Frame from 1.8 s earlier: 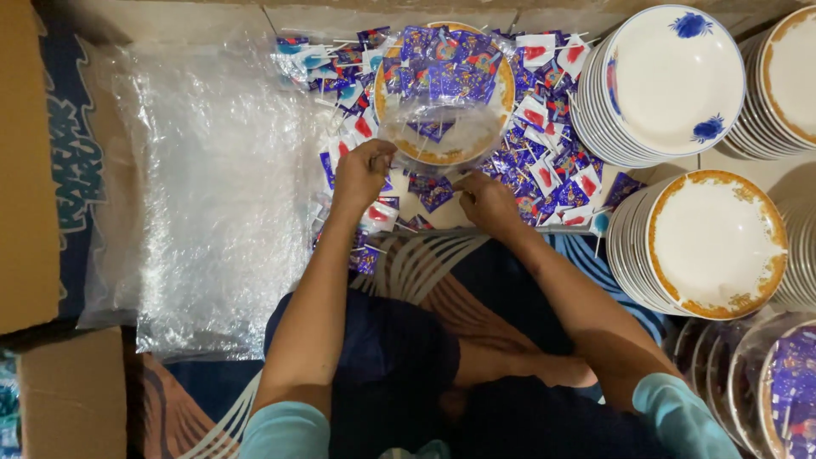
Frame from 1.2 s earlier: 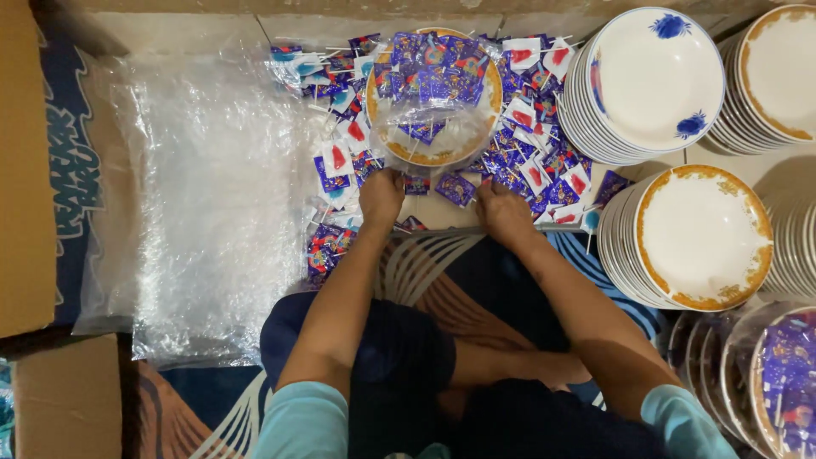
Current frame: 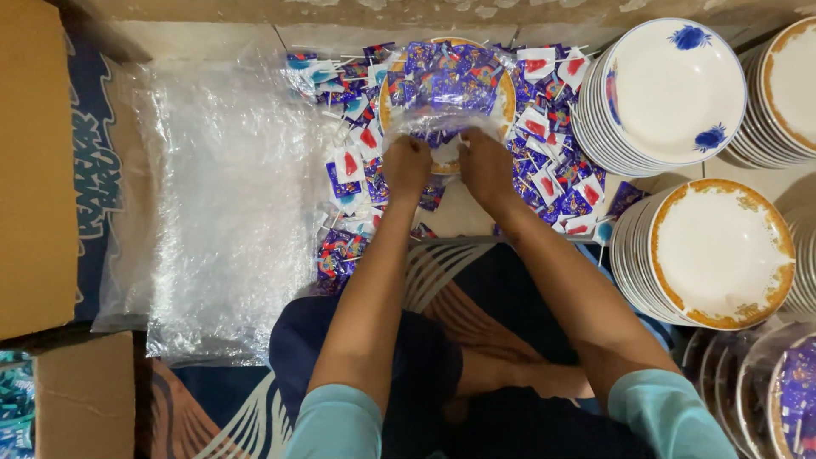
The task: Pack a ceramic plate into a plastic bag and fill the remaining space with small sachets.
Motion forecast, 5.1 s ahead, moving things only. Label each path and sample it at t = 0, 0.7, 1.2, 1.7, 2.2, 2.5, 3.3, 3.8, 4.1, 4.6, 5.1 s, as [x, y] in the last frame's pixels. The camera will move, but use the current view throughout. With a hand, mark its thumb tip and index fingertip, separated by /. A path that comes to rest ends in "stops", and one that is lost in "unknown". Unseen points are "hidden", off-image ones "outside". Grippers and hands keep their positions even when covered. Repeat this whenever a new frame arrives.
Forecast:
purple lollipop sachet: [432, 195] [431, 200] [455, 209] [468, 198] [459, 135] [448, 131] hidden hidden hidden hidden hidden
purple lollipop sachet: hidden hidden [385, 181] [382, 189] [434, 137] [431, 134] hidden hidden hidden hidden hidden
purple lollipop sachet: hidden [402, 230] [402, 230] [402, 230] [402, 230] [410, 230] [430, 228] [457, 191] [461, 179] [457, 176] [467, 167]
purple lollipop sachet: hidden hidden hidden hidden hidden hidden hidden hidden hidden [366, 186] [393, 184]
left hand: [422, 146]/[419, 152] [378, 207]/[379, 201] [394, 196]/[385, 203] [371, 214]/[368, 215] [419, 157]/[419, 157] [426, 143]/[421, 147] [358, 225]/[356, 215] [385, 212]/[377, 187] [376, 214]/[375, 202] [363, 218]/[361, 212] [370, 214]/[377, 206]
right hand: [461, 146]/[461, 139] [440, 225]/[439, 219] [478, 226]/[481, 221] [495, 220]/[497, 213] [476, 165]/[474, 156] [461, 145]/[456, 139] [465, 213]/[465, 211] [473, 209]/[470, 203] [475, 205]/[474, 198] [474, 200]/[471, 202] [474, 198]/[474, 195]

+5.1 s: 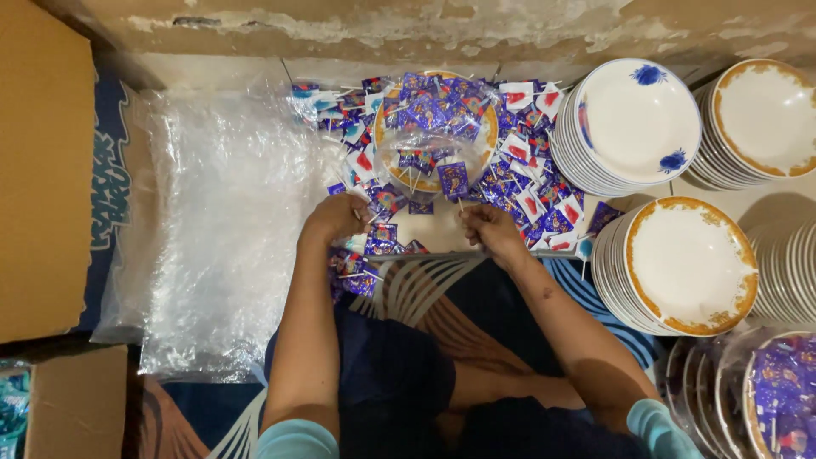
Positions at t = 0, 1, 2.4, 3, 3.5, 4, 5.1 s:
purple lollipop sachet: [453, 179] [441, 152] hidden hidden hidden hidden hidden
purple lollipop sachet: [386, 201] [418, 160] hidden hidden hidden hidden hidden
purple lollipop sachet: hidden hidden [410, 218] [411, 165] [418, 157] hidden hidden
purple lollipop sachet: hidden hidden [457, 211] [453, 170] [435, 154] hidden hidden
purple lollipop sachet: hidden hidden hidden hidden hidden [384, 209] [421, 163]
purple lollipop sachet: hidden hidden hidden hidden [468, 221] [468, 220] [454, 159]
left hand: [364, 229]/[370, 222] [399, 164]/[406, 162] [381, 228]/[382, 226] [398, 192]/[398, 191] [402, 158]/[409, 158] [364, 203]/[371, 195] [406, 179]/[407, 179]
right hand: [461, 215]/[461, 212] [462, 163]/[456, 159] [464, 211]/[468, 215] [461, 205]/[467, 209] [452, 158]/[455, 158] [471, 239]/[484, 238] [459, 173]/[465, 176]

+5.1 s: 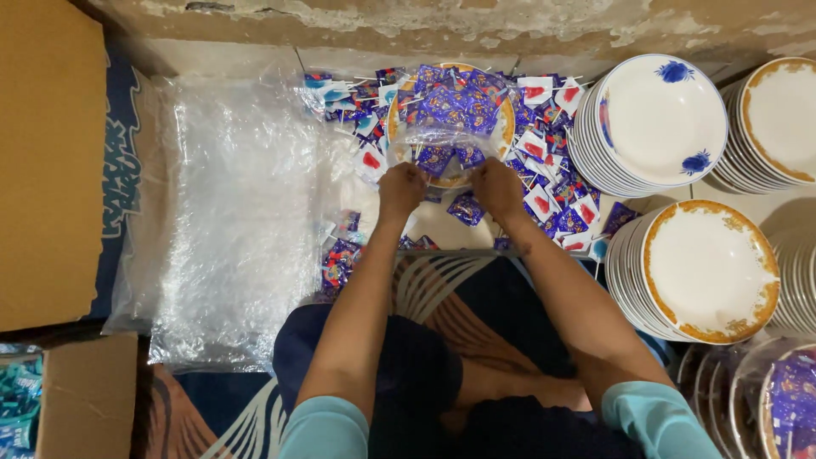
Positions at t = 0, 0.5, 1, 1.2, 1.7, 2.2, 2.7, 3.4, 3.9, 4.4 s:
purple lollipop sachet: [469, 156] [455, 143] hidden hidden hidden hidden hidden hidden hidden hidden
purple lollipop sachet: hidden hidden [401, 221] [402, 221] [416, 167] [442, 151] [441, 148] hidden hidden hidden
purple lollipop sachet: [467, 209] [467, 209] [467, 209] [467, 209] [482, 166] [463, 148] [459, 148] hidden hidden hidden
purple lollipop sachet: hidden hidden hidden hidden hidden hidden hidden [472, 198] [469, 220] [486, 203]
purple lollipop sachet: hidden hidden hidden hidden [374, 159] [374, 159] [374, 159] [370, 160] [373, 181] [376, 174]
left hand: [419, 175]/[420, 175] [422, 153]/[426, 151] [383, 214]/[384, 210] [387, 239]/[383, 229] [411, 203]/[409, 197] [423, 160]/[426, 161] [418, 152]/[421, 151] [368, 182]/[377, 170] [385, 207]/[392, 202] [380, 197]/[378, 201]
right hand: [474, 171]/[480, 174] [471, 148]/[471, 150] [493, 235]/[497, 230] [486, 234]/[493, 232] [492, 206]/[501, 207] [472, 156]/[473, 164] [479, 157]/[475, 154] [486, 216]/[477, 207] [488, 213]/[483, 202] [496, 213]/[496, 208]

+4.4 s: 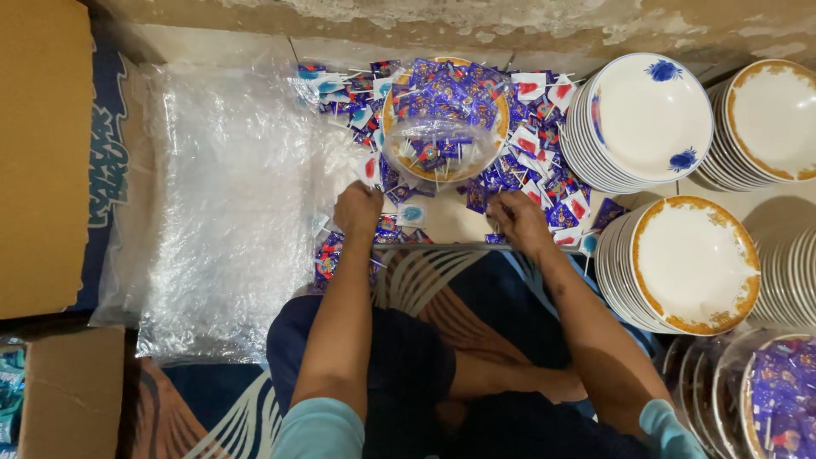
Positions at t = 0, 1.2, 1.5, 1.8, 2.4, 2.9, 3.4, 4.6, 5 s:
purple lollipop sachet: [479, 198] [450, 151] hidden hidden hidden hidden hidden hidden hidden
purple lollipop sachet: [370, 168] [428, 155] hidden hidden hidden hidden hidden hidden hidden
purple lollipop sachet: hidden hidden hidden hidden [404, 196] [410, 198] [421, 163] hidden hidden
purple lollipop sachet: hidden hidden hidden hidden [492, 200] [490, 200] [460, 165] hidden hidden
left hand: [374, 191]/[371, 196] [403, 175]/[411, 165] [371, 184]/[379, 179] [401, 193]/[395, 184] [378, 215]/[382, 209] [386, 217]/[388, 211] [415, 189]/[412, 186] [406, 160]/[399, 152] [425, 165]/[409, 153]
right hand: [489, 209]/[489, 203] [469, 177]/[459, 158] [456, 209]/[451, 204] [497, 208]/[516, 179] [488, 193]/[489, 182] [497, 185]/[496, 192] [474, 194]/[473, 188] [512, 148]/[513, 142] [497, 165]/[503, 165]

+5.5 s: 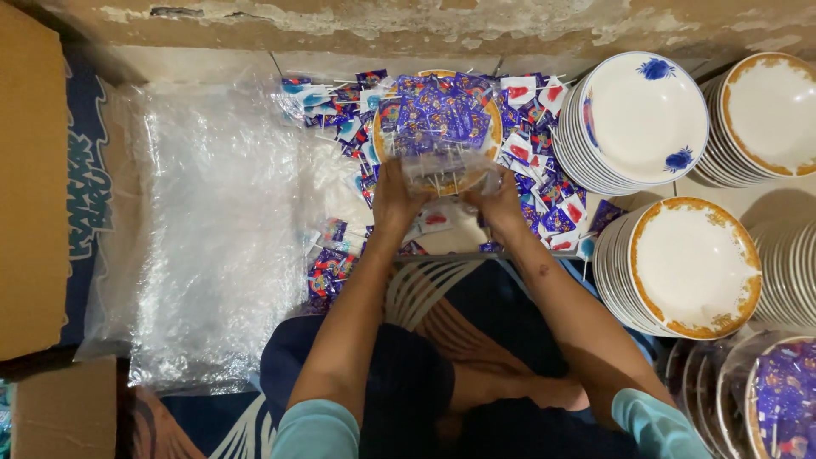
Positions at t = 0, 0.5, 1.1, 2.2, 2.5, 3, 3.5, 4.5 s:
clear plastic bag: [440, 136] [439, 131] [439, 130] [434, 151] [434, 166] [433, 174] [431, 182] [428, 181]
left hand: [434, 198]/[403, 162] [443, 190]/[405, 161] [433, 177]/[411, 160] [369, 205]/[368, 199] [369, 233]/[375, 231] [371, 244]/[364, 234] [363, 243]/[363, 238] [361, 240]/[356, 235]
right hand: [459, 189]/[488, 167] [449, 177]/[481, 163] [456, 178]/[478, 167] [506, 205]/[506, 191] [502, 229]/[491, 227] [506, 243]/[498, 238] [501, 253]/[495, 253] [496, 249]/[489, 249]

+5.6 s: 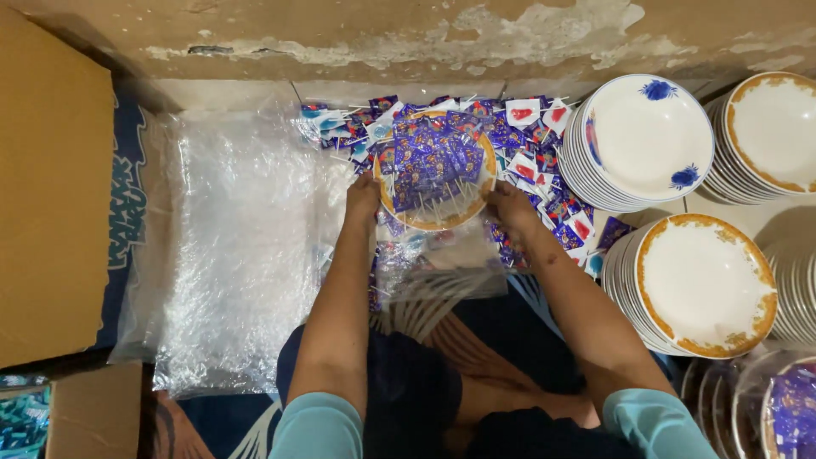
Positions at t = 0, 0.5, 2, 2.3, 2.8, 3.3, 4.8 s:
gold-rimmed ceramic plate: [435, 171] [440, 179] [507, 248] [499, 252] [508, 276] [498, 275] [539, 286]
clear plastic bag: [437, 201] [444, 207] [496, 235] [491, 239] [501, 260] [490, 258] [529, 272]
left hand: [376, 182]/[380, 177] [360, 162]/[389, 166] [419, 226]/[444, 222] [418, 225]/[419, 204] [433, 209]/[452, 208] [397, 231]/[419, 206] [449, 228]/[464, 231]
right hand: [479, 193]/[482, 184] [495, 186]/[501, 162] [570, 221]/[542, 212] [623, 249]/[566, 219] [577, 259]/[551, 247] [572, 258]/[566, 234] [612, 269]/[581, 262]

